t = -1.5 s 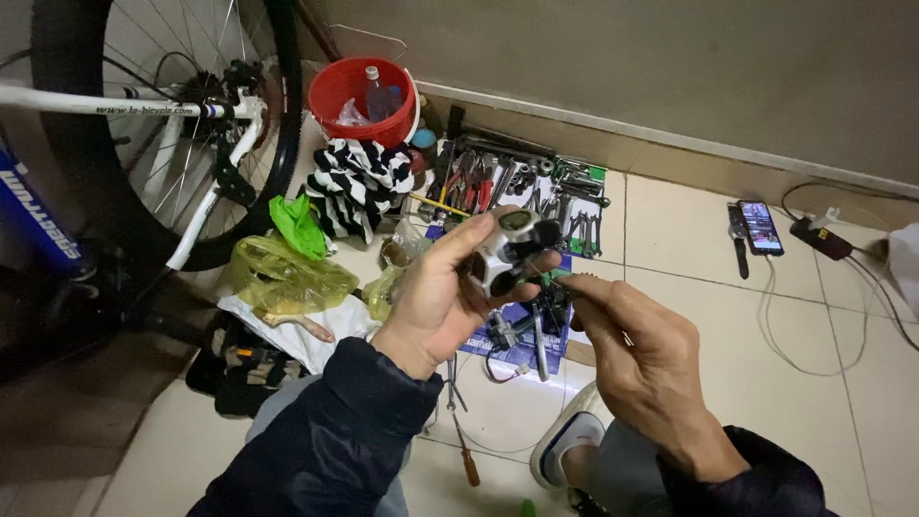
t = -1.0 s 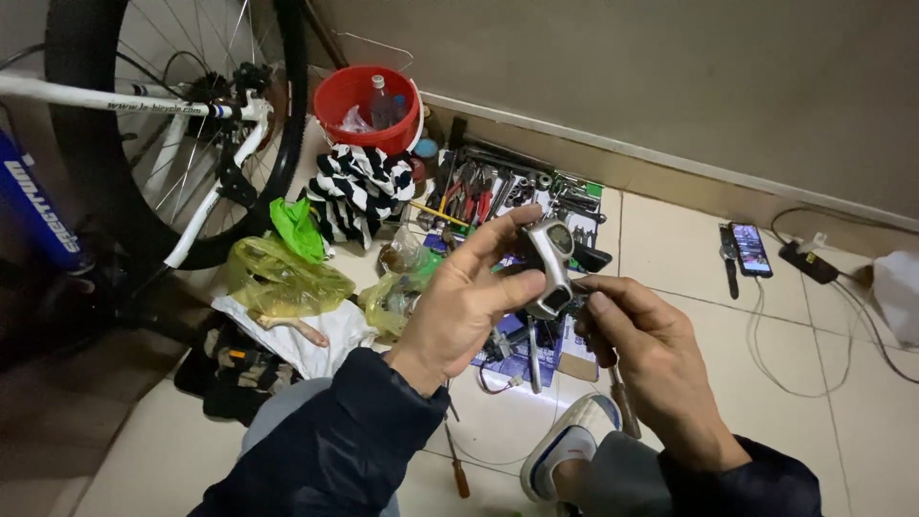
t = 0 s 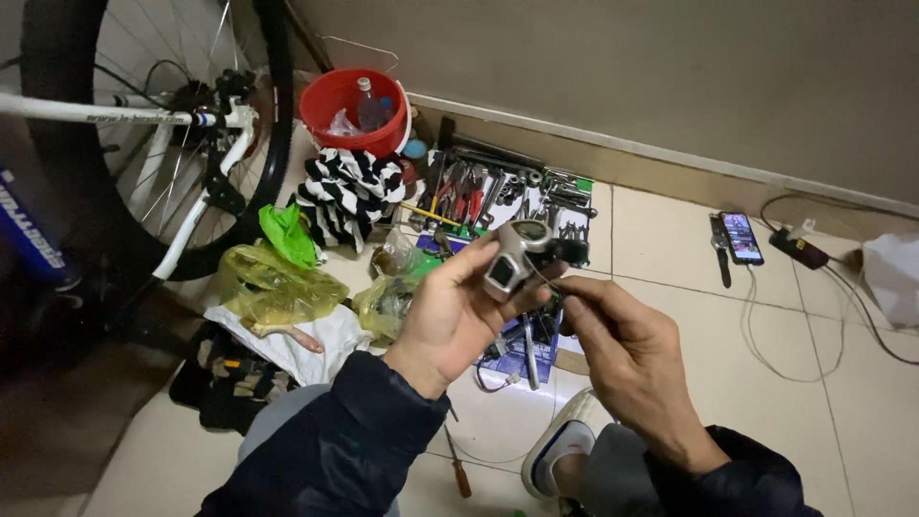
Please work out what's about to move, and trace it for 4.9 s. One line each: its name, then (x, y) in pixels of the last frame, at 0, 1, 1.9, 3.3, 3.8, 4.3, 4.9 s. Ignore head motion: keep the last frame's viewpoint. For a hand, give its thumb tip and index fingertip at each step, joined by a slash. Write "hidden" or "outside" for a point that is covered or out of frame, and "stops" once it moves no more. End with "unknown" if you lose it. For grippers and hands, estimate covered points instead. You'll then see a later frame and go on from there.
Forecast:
silver and black bicycle gear shifter: (523, 256) (523, 274) (490, 267) (518, 297) (530, 293) (517, 303) (513, 324)
thin metal shift cable: (551, 286) (525, 291) (550, 302) (548, 297) (556, 296) (565, 302) (549, 324)
left hand: (490, 245)/(520, 232) (499, 250)/(528, 256) (468, 236)/(508, 242) (521, 252)/(516, 251) (524, 261)/(528, 266) (518, 251)/(519, 280) (502, 272)/(507, 293)
right hand: (570, 312)/(552, 289) (528, 313)/(527, 295) (569, 321)/(556, 300) (561, 303)/(550, 293) (569, 301)/(558, 294) (582, 308)/(566, 300) (570, 315)/(561, 311)

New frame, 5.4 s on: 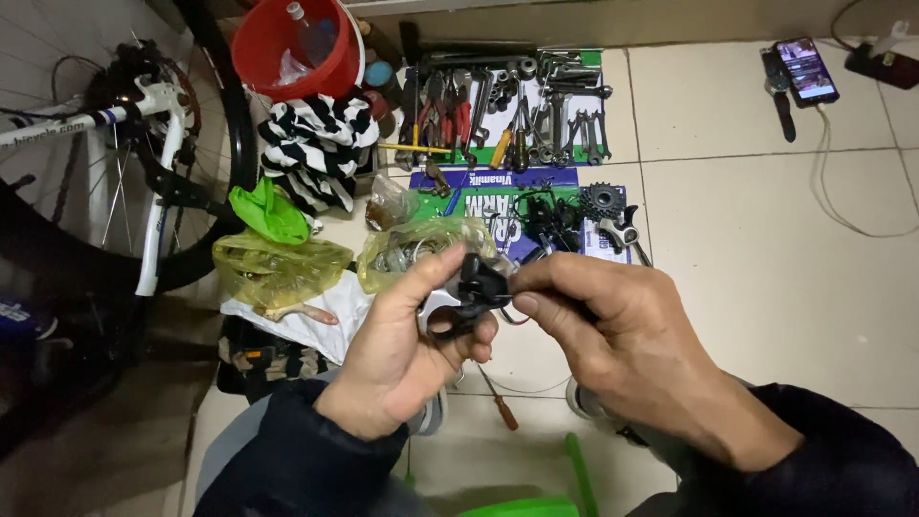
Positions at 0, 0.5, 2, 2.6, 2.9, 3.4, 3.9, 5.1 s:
silver and black bicycle gear shifter: (472, 294) (471, 299) (478, 307) (480, 310) (477, 313) (479, 318) (485, 315) (478, 274)
thin metal shift cable: (510, 294) (512, 303) (519, 320) (522, 319) (524, 322) (521, 322) (516, 320) (567, 273)
left hand: (448, 255)/(471, 266) (449, 258)/(471, 270) (457, 268)/(480, 277) (458, 270)/(484, 281) (459, 272)/(499, 286) (462, 276)/(501, 286) (467, 277)/(495, 288) (509, 306)/(458, 235)
right hand: (526, 308)/(513, 303) (534, 311)/(521, 302) (536, 334)/(530, 338) (540, 332)/(534, 336) (540, 337)/(536, 340) (540, 332)/(537, 341) (534, 334)/(531, 335) (572, 297)/(565, 263)

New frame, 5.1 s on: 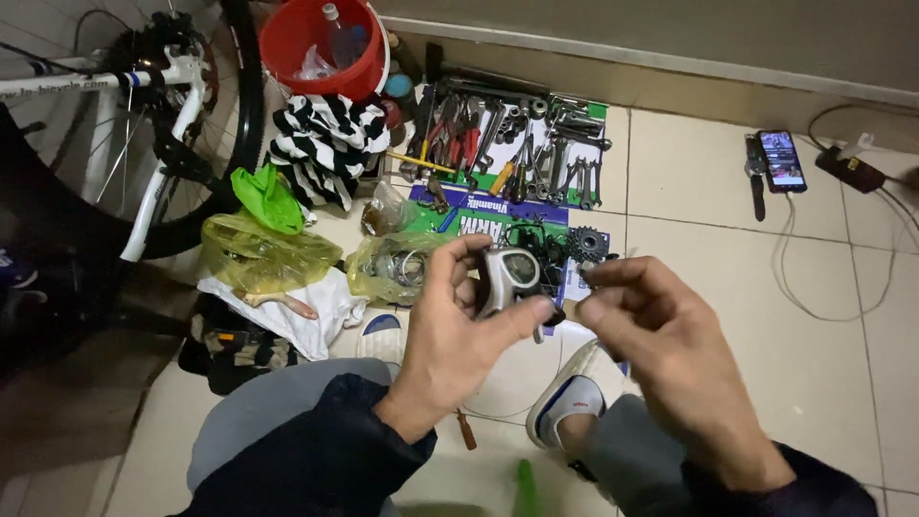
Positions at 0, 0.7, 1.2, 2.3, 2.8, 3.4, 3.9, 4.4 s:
silver and black bicycle gear shifter: (508, 280) (515, 309) (526, 292) (516, 276) (496, 259) (487, 251) (487, 252) (492, 257)
thin metal shift cable: (586, 292) (575, 285) (566, 279) (580, 271) (598, 281) (549, 303) (541, 301) (532, 295)
left hand: (536, 313)/(491, 242) (512, 274)/(521, 283) (506, 259)/(530, 270) (472, 220)/(527, 263) (443, 208)/(517, 253) (428, 205)/(519, 249) (428, 205)/(514, 252) (438, 208)/(514, 247)
right hand: (589, 313)/(583, 283) (532, 308)/(535, 269) (570, 295)/(567, 271) (589, 293)/(583, 265) (614, 309)/(602, 287) (574, 328)/(564, 303) (566, 332)/(554, 312) (556, 324)/(542, 308)

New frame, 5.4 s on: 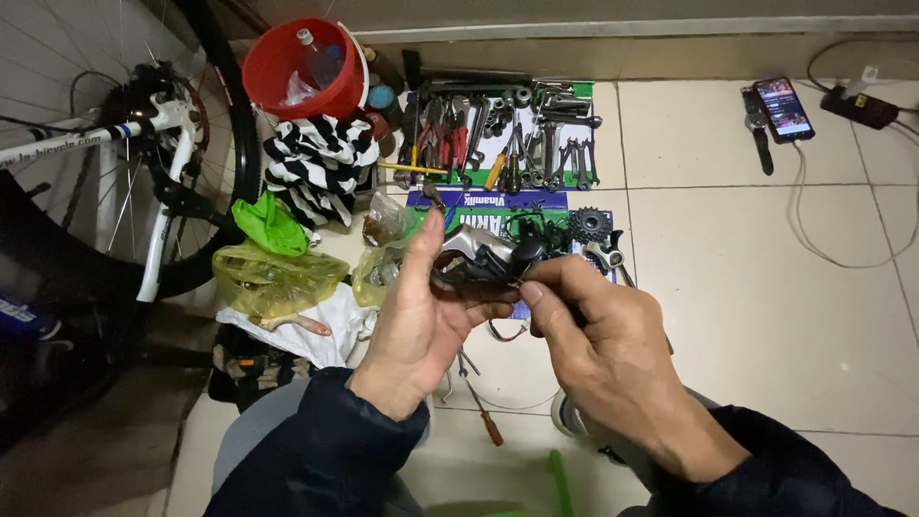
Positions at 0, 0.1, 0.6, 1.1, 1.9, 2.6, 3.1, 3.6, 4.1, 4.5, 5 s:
right hand: (533, 297)/(523, 291) (533, 299)/(524, 295) (537, 298)/(525, 296) (522, 296)/(518, 291) (537, 305)/(527, 294) (537, 310)/(527, 302) (533, 320)/(515, 302) (534, 321)/(516, 303) (542, 321)/(524, 304) (543, 305)/(532, 294) (545, 301)/(530, 289)

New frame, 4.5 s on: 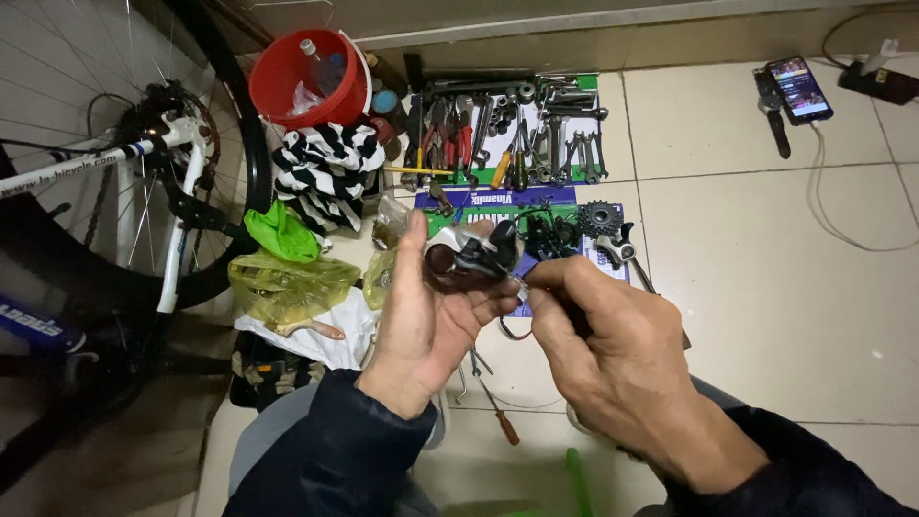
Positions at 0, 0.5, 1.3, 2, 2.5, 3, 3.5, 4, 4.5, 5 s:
silver and black bicycle gear shifter: (471, 257) (474, 256) (477, 256) (473, 257) (495, 263) (517, 290) (487, 305) (496, 310) stops
thin metal shift cable: (518, 281) (521, 280) (518, 282) (518, 281) (564, 260) (580, 246) (584, 261) (581, 270) stops
left hand: (410, 219)/(491, 227) (410, 217)/(493, 228) (414, 221)/(495, 227) (407, 219)/(496, 236) (437, 233)/(494, 221) (482, 278)/(529, 239) (446, 242)/(505, 261) (458, 247)/(510, 273) stops
right hand: (541, 302)/(530, 291) (543, 298)/(528, 286) (538, 298)/(524, 289) (539, 299)/(528, 289) (582, 291)/(574, 263) (611, 267)/(593, 247) (620, 268)/(597, 262) (617, 280)/(593, 271) (615, 285)/(595, 278) (617, 284)/(597, 278)

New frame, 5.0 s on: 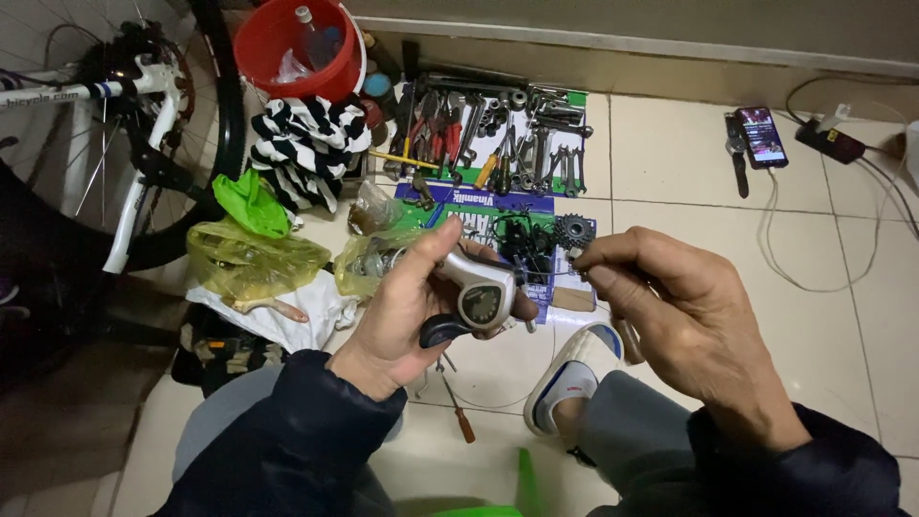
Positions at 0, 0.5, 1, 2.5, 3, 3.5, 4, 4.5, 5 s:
silver and black bicycle gear shifter: (477, 293) (473, 292) (474, 292) (483, 298) (485, 287) (476, 287) (483, 260) (485, 254) (488, 247)
thin metal shift cable: (567, 270) (570, 270) (570, 270) (550, 285) (551, 278) (539, 284) (551, 270) stops
left hand: (445, 223)/(492, 263) (445, 220)/(492, 262) (442, 220)/(488, 259) (453, 226)/(499, 262) (461, 245)/(494, 246) (433, 212)/(500, 246) (501, 306)/(492, 194) (500, 297)/(479, 208) (491, 271)/(495, 222)
right hand: (598, 283)/(579, 276) (599, 286)/(581, 278) (601, 282)/(583, 278) (578, 306)/(556, 289) (579, 294)/(559, 289) (564, 306)/(546, 291) (581, 275)/(563, 280) (574, 283)/(555, 281) (569, 292)/(553, 274)

